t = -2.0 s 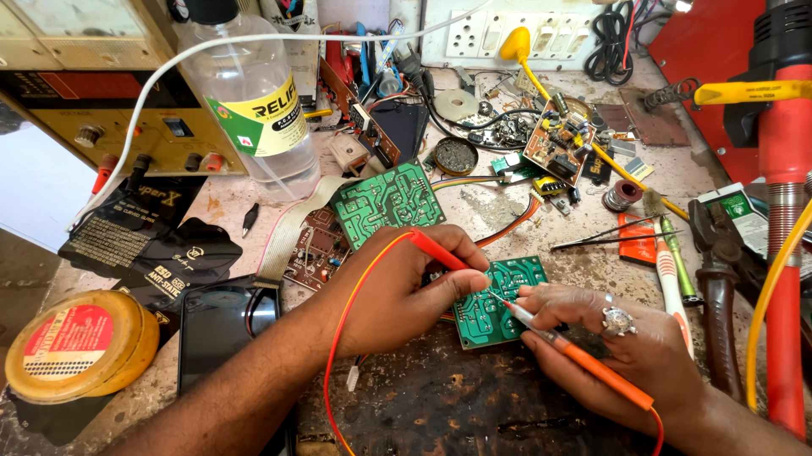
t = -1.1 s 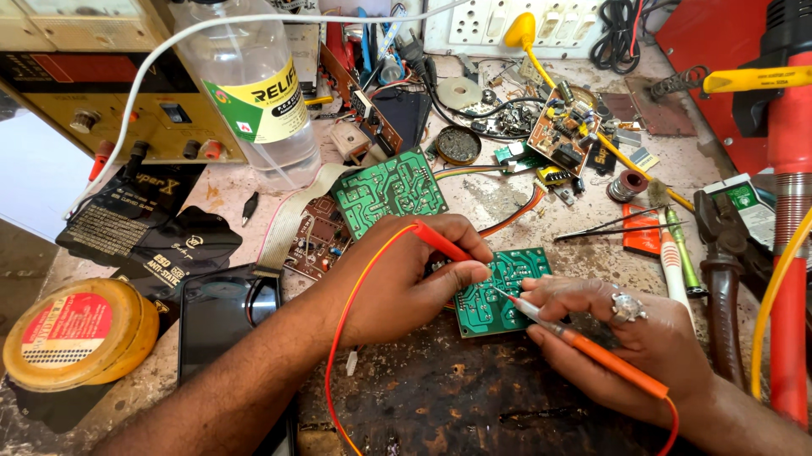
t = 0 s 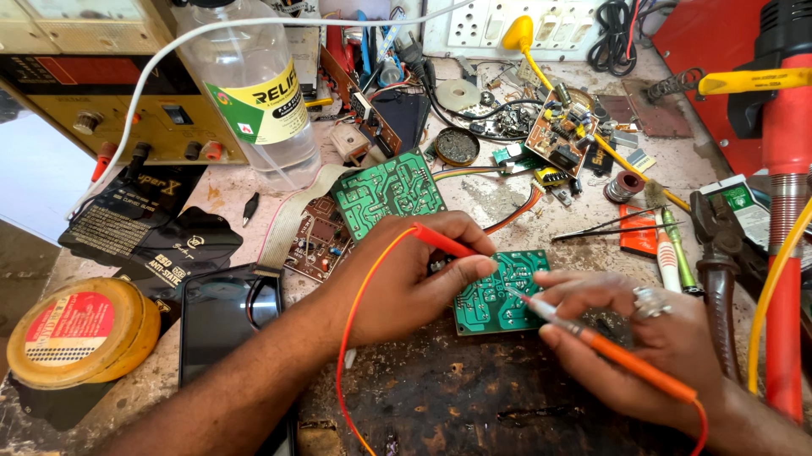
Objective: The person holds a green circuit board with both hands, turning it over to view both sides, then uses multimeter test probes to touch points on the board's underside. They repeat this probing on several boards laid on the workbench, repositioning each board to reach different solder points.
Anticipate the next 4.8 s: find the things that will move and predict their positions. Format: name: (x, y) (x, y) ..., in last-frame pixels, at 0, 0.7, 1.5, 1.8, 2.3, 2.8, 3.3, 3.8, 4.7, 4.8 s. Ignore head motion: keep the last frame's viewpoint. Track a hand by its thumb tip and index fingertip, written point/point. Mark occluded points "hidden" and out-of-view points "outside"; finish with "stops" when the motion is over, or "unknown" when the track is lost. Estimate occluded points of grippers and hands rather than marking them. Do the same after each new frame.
orange multimeter probe: (606, 348) (606, 327) (609, 330) (607, 332) (606, 334) (610, 331) (610, 331) (609, 331) (613, 338) (613, 339)
right hand: (554, 333)/(566, 308) (556, 320)/(566, 309) (557, 324)/(564, 308) (556, 327)/(563, 312) (557, 328)/(562, 312) (560, 328)/(580, 316) (560, 325)/(578, 314) (560, 327)/(577, 316) (561, 334)/(578, 326) (561, 333)/(576, 327)

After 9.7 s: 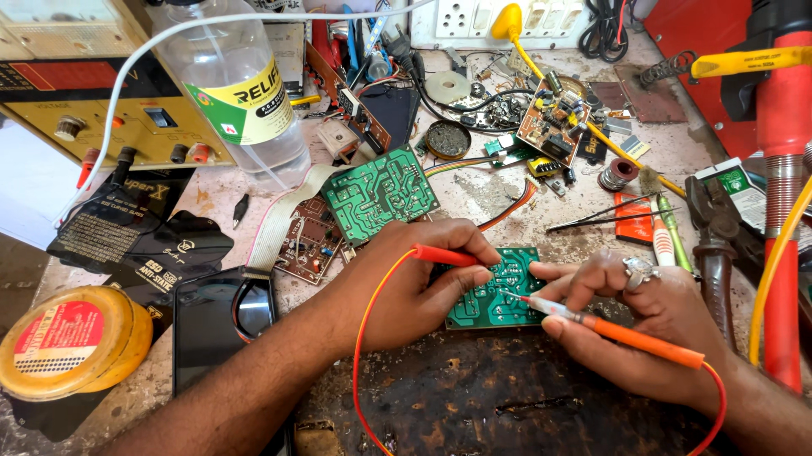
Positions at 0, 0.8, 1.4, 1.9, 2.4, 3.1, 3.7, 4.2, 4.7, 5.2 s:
green circuit board with rainbow cable: (492, 289) (492, 289) (494, 290) (496, 296) (503, 301) (513, 293) (528, 315) stops
red multimeter probe: (452, 258) (451, 259) (410, 213) (412, 222) (410, 216) (399, 206) (405, 212) (340, 171) (372, 172) (375, 182)
orange multimeter probe: (610, 331) (613, 329) (597, 297) (583, 297) (606, 302) (617, 303) (626, 300) (616, 299) (624, 303) (627, 302)
left hand: (483, 282)/(486, 263) (483, 283)/(487, 264) (464, 228)/(461, 239) (470, 235)/(459, 241) (469, 227)/(457, 236) (459, 208)/(456, 227) (468, 212)/(464, 232) (394, 152)/(411, 170) (406, 180)/(423, 182) (426, 165)/(446, 193)
right hand: (555, 325)/(575, 317) (558, 325)/(574, 318) (528, 342)/(557, 258) (522, 346)/(562, 266) (535, 357)/(578, 271) (551, 339)/(574, 275) (562, 288)/(570, 303) (563, 293)/(587, 304) (557, 290)/(559, 286) (558, 292)/(561, 284)

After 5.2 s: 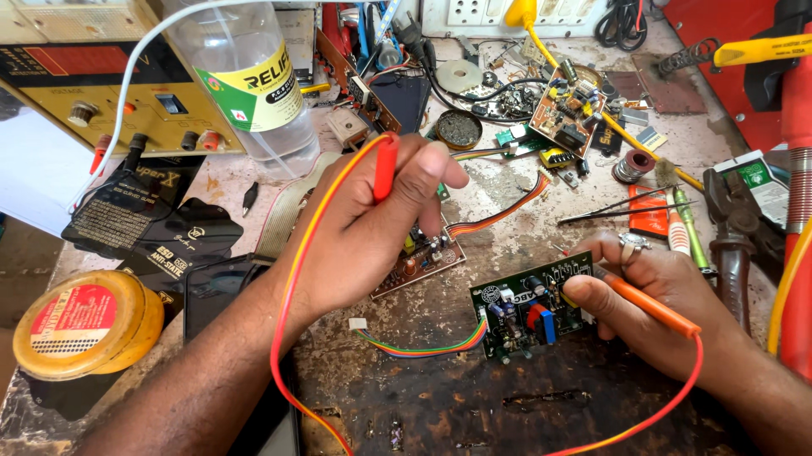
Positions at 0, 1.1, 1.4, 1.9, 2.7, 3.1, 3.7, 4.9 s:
red multimeter probe: (384, 171) (389, 182) (405, 193) (383, 185) (374, 181) (370, 180) (503, 350) (346, 225)
orange multimeter probe: (638, 298) (641, 293) (642, 291) (643, 291) (650, 294) (649, 294) (655, 298) (656, 295)
left hand: (437, 154)/(456, 183) (438, 162)/(455, 196) (454, 170)/(461, 210) (434, 158)/(468, 202) (426, 157)/(463, 202) (424, 156)/(463, 200) (474, 327)/(554, 272) (385, 185)/(439, 202)
right hand: (568, 286)/(571, 278) (569, 269)/(576, 282) (570, 267)/(577, 282) (575, 264)/(579, 284) (571, 265)/(574, 271) (572, 266)/(571, 270) (580, 267)/(577, 267) (588, 274)/(583, 265)

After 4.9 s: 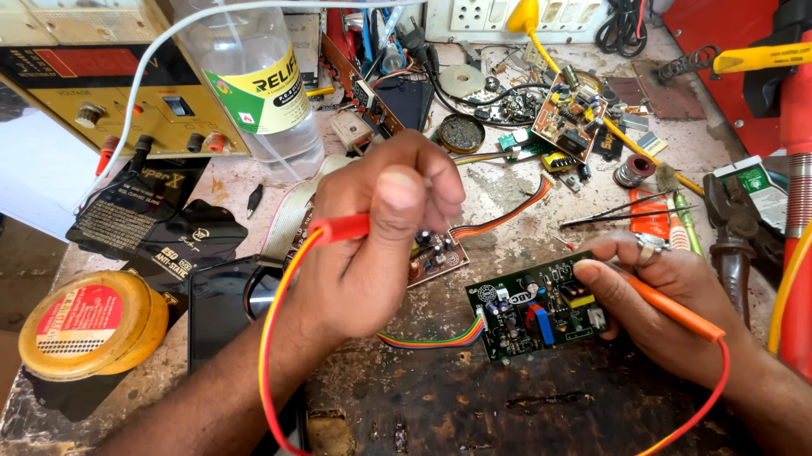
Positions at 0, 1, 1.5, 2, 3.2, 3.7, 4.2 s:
green circuit board with rainbow cable: (535, 305) (535, 336) (515, 328) (523, 328) stops
red multimeter probe: (353, 227) (444, 322) (445, 347) (452, 346) (461, 342) (460, 342) (462, 334)
orange multimeter probe: (656, 299) (596, 389) (604, 405) (638, 426) (646, 424) (645, 423) (630, 410)
left hand: (394, 188)/(444, 205) (501, 353)/(505, 322) (470, 395)/(488, 364) (480, 405)/(498, 368) (491, 399)/(507, 364) (488, 397)/(507, 362) (492, 387)/(505, 359)
right hand: (589, 277)/(584, 269) (558, 389)/(561, 370) (550, 423)/(547, 351) (581, 392)/(586, 371) (581, 391)/(582, 378) (579, 392)/(582, 378) (551, 412)/(565, 359)

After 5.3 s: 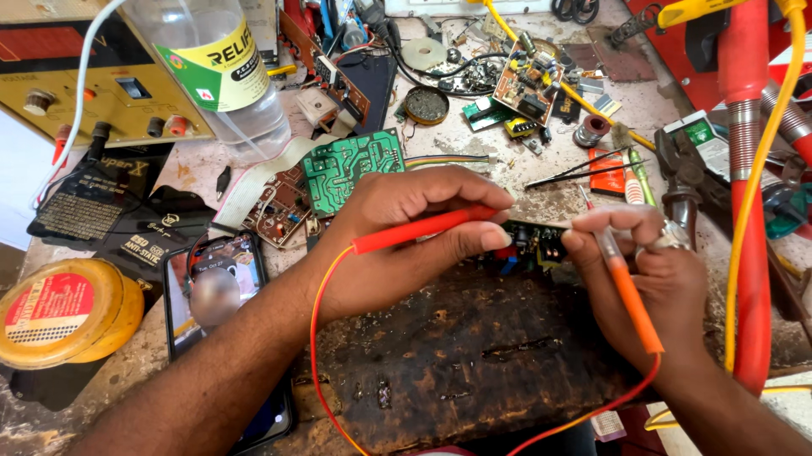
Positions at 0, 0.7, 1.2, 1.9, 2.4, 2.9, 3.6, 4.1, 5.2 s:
green circuit board with rainbow cable: (523, 246) (506, 263) (497, 265) stops
red multimeter probe: (425, 228) (433, 269) (436, 297) (441, 293) (436, 290) (439, 288) (439, 273) (438, 267) (440, 261)
orange multimeter probe: (624, 279) (585, 360) (607, 347) (615, 328) (608, 326) (610, 324) (621, 323) (617, 335) (611, 335)
left hand: (500, 246)/(503, 206) (496, 308)/(507, 274) (478, 335)/(493, 306) (485, 328)/(492, 295) (480, 330)/(487, 298) (483, 329)/(489, 298) (489, 315)/(491, 287) (485, 306)/(486, 280) (487, 307)/(490, 277)
right hand: (575, 239)/(584, 229) (559, 304)/(560, 300) (551, 334)/(546, 283) (560, 317)/(558, 294) (563, 320)/(552, 297) (562, 315)/(553, 295) (567, 313)/(563, 291) (564, 328)/(559, 309) (559, 325)/(555, 314)

